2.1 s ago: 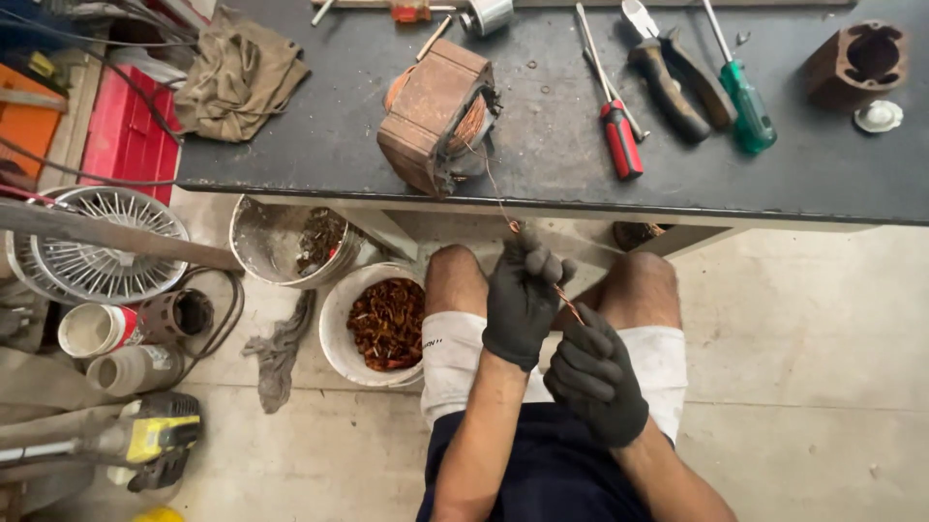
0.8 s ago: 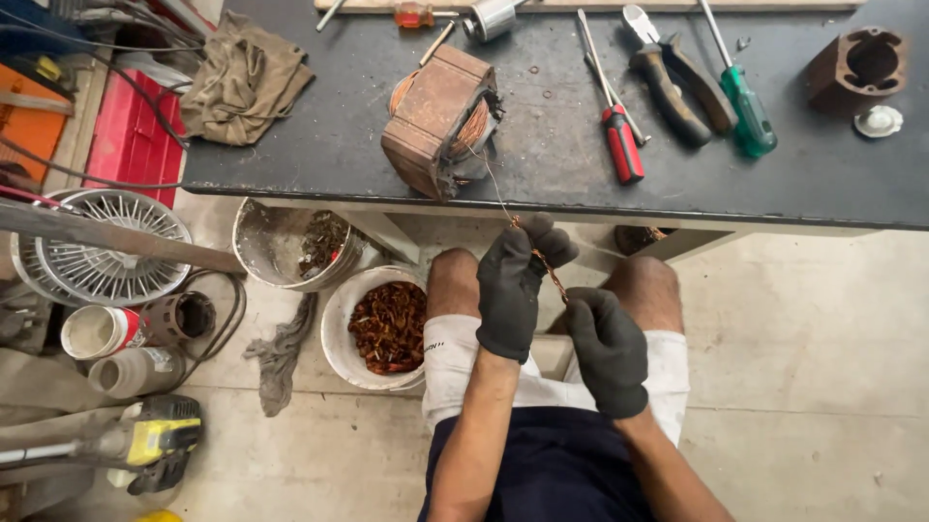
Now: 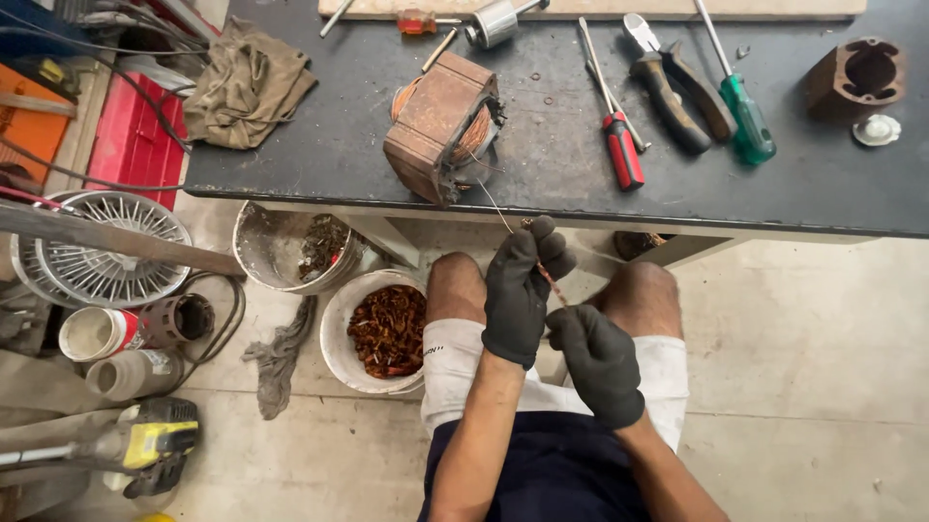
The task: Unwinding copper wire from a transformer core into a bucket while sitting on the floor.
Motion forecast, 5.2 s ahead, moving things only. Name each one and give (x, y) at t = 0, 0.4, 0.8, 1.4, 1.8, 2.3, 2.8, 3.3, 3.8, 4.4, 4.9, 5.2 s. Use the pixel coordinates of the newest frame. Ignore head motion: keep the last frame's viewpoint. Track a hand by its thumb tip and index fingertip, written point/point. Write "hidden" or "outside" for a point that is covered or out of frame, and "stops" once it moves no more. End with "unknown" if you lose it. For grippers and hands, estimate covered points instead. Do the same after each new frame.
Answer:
twisted copper wire bundle: (549, 280) (561, 291) (552, 274) (551, 276) (554, 296) (553, 287) (546, 279) (557, 292) (591, 246) (562, 216) (547, 225) (648, 310)
left hand: (525, 240)/(539, 227) (529, 250)/(540, 236) (501, 229)/(526, 227) (511, 235)/(531, 232) (509, 241)/(526, 247) (517, 236)/(536, 237) (515, 228)/(528, 227) (536, 239)/(548, 236) (537, 275)/(553, 246) (397, 241)/(399, 235) (389, 127)/(387, 106) (387, 147)/(398, 122)
right hand: (557, 319)/(550, 328) (584, 317)/(594, 344) (577, 314)/(554, 339) (578, 310)/(558, 325) (569, 332)/(589, 353) (579, 319)/(565, 338) (578, 310)/(573, 341) (589, 315)/(589, 349) (631, 305)/(618, 290) (602, 267)/(594, 247) (595, 275)/(583, 255) (703, 347)/(689, 332)

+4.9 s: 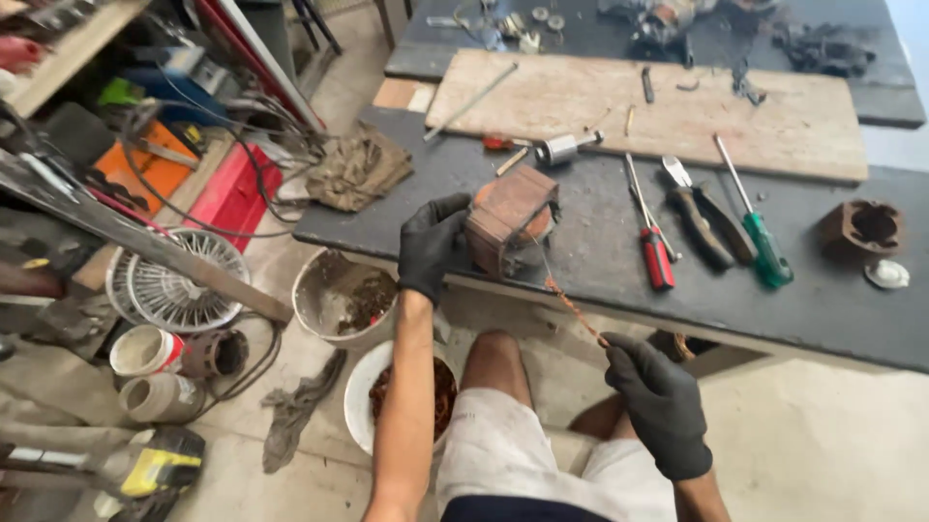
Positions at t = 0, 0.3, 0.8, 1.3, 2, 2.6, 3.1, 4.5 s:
twisted copper wire bundle: (578, 313) (661, 415) outside outside outside outside (686, 504) (654, 485)
rusty transformer core with copper windings: (511, 222) (515, 226) (514, 238) (522, 277) (522, 277) (540, 240) (520, 228) (514, 219)
left hand: (460, 216)/(461, 200) (456, 229)/(468, 213) (500, 264)/(448, 222) (607, 497)/(625, 467) (561, 334)/(547, 307) (561, 230)/(524, 151) (541, 170)/(532, 165) (519, 166)/(524, 172)
right hand: (615, 362)/(606, 345) (713, 460)/(700, 444) outside outside outside outside outside outside

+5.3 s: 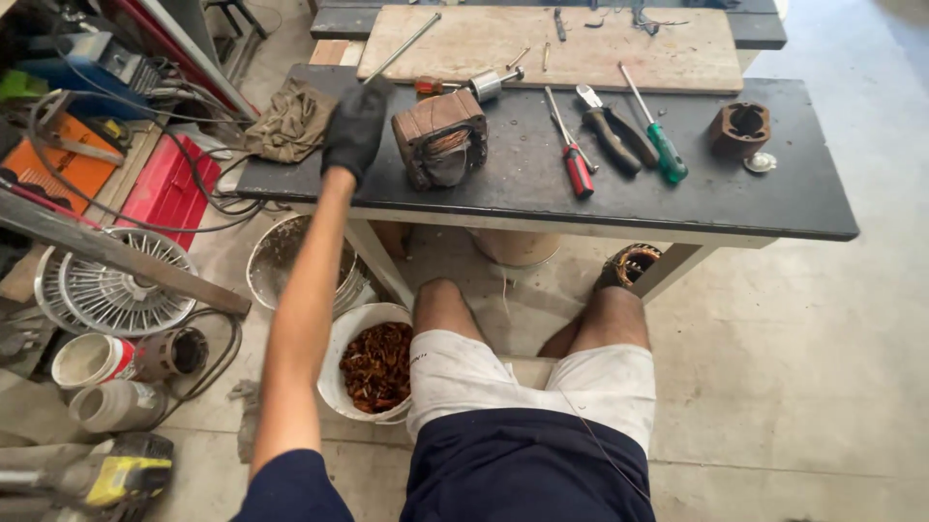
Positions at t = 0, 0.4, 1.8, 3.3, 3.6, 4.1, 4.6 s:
twisted copper wire bundle: hidden hidden (546, 405) (531, 418) (527, 411) stops
left hand: (378, 83)/(378, 96) (587, 388)/(586, 372) (516, 389)/(536, 375) (506, 389)/(525, 379) (504, 390)/(521, 385) (495, 386)/(511, 379) (498, 384)/(514, 380)
right hand: (827, 493)/(803, 493) outside/(862, 506) (583, 451)/(564, 439) (573, 454)/(555, 449) (561, 452)/(543, 464) (558, 454)/(543, 446) (560, 453)/(544, 444)

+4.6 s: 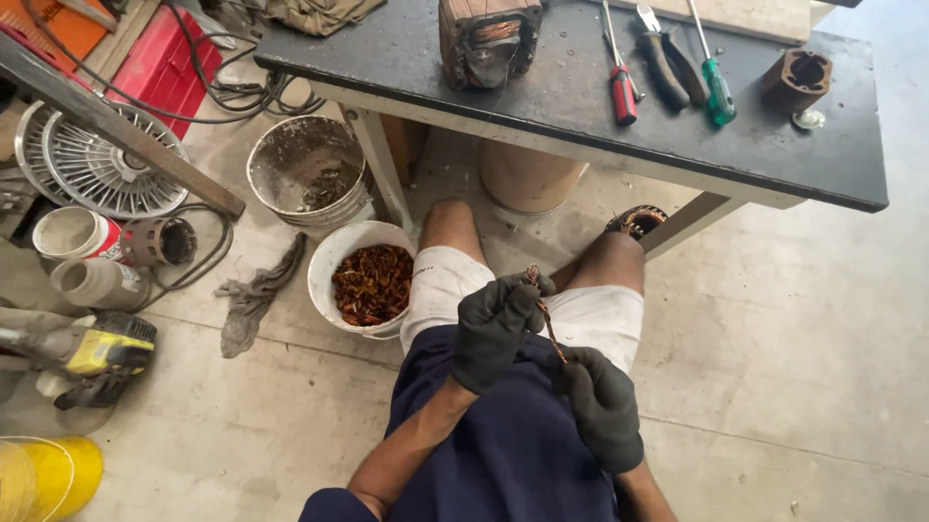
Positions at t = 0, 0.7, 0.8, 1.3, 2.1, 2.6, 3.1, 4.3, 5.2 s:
twisted copper wire bundle: (547, 319) (559, 318) (560, 315) (559, 317) (571, 324) (560, 323) (557, 316) (555, 325) (556, 328)
left hand: (535, 289)/(549, 289) (551, 304)/(567, 273) (553, 308)/(570, 283) (550, 311)/(568, 302) (557, 316)/(578, 294) (551, 309)/(568, 299) (550, 307)/(566, 297) (546, 311)/(562, 308) (540, 308)/(555, 305)
right hand: (573, 369)/(557, 360) (571, 364)/(560, 347) (572, 364)/(557, 349) (587, 359)/(588, 408) (598, 365)/(601, 405) (584, 366)/(571, 388) (590, 360)/(565, 363) (578, 374)/(564, 366) (555, 389)/(547, 356)

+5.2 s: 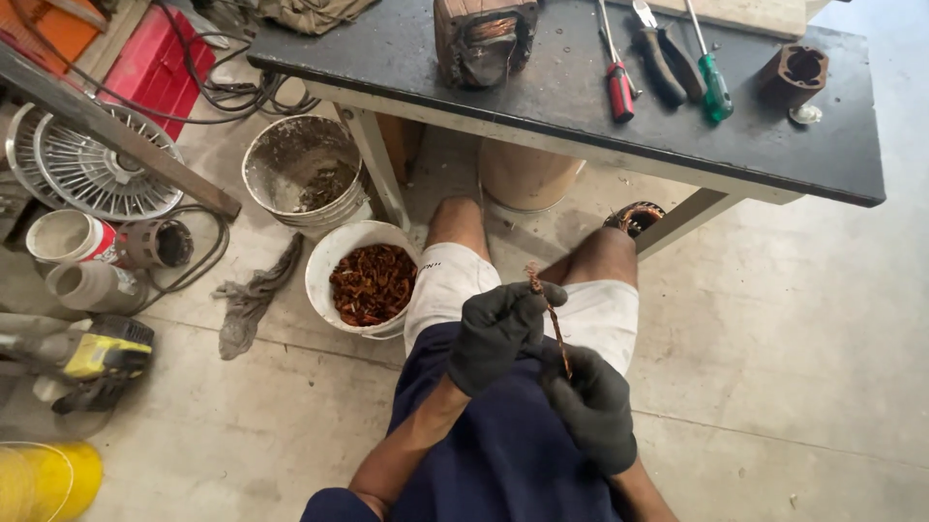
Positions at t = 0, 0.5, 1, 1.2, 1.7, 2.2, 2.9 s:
right hand: (556, 387)/(547, 354) (584, 365)/(555, 364) (573, 369)/(546, 352) (569, 368)/(549, 384) (564, 367)/(539, 376) (560, 381)/(551, 367) (543, 374)/(532, 374)

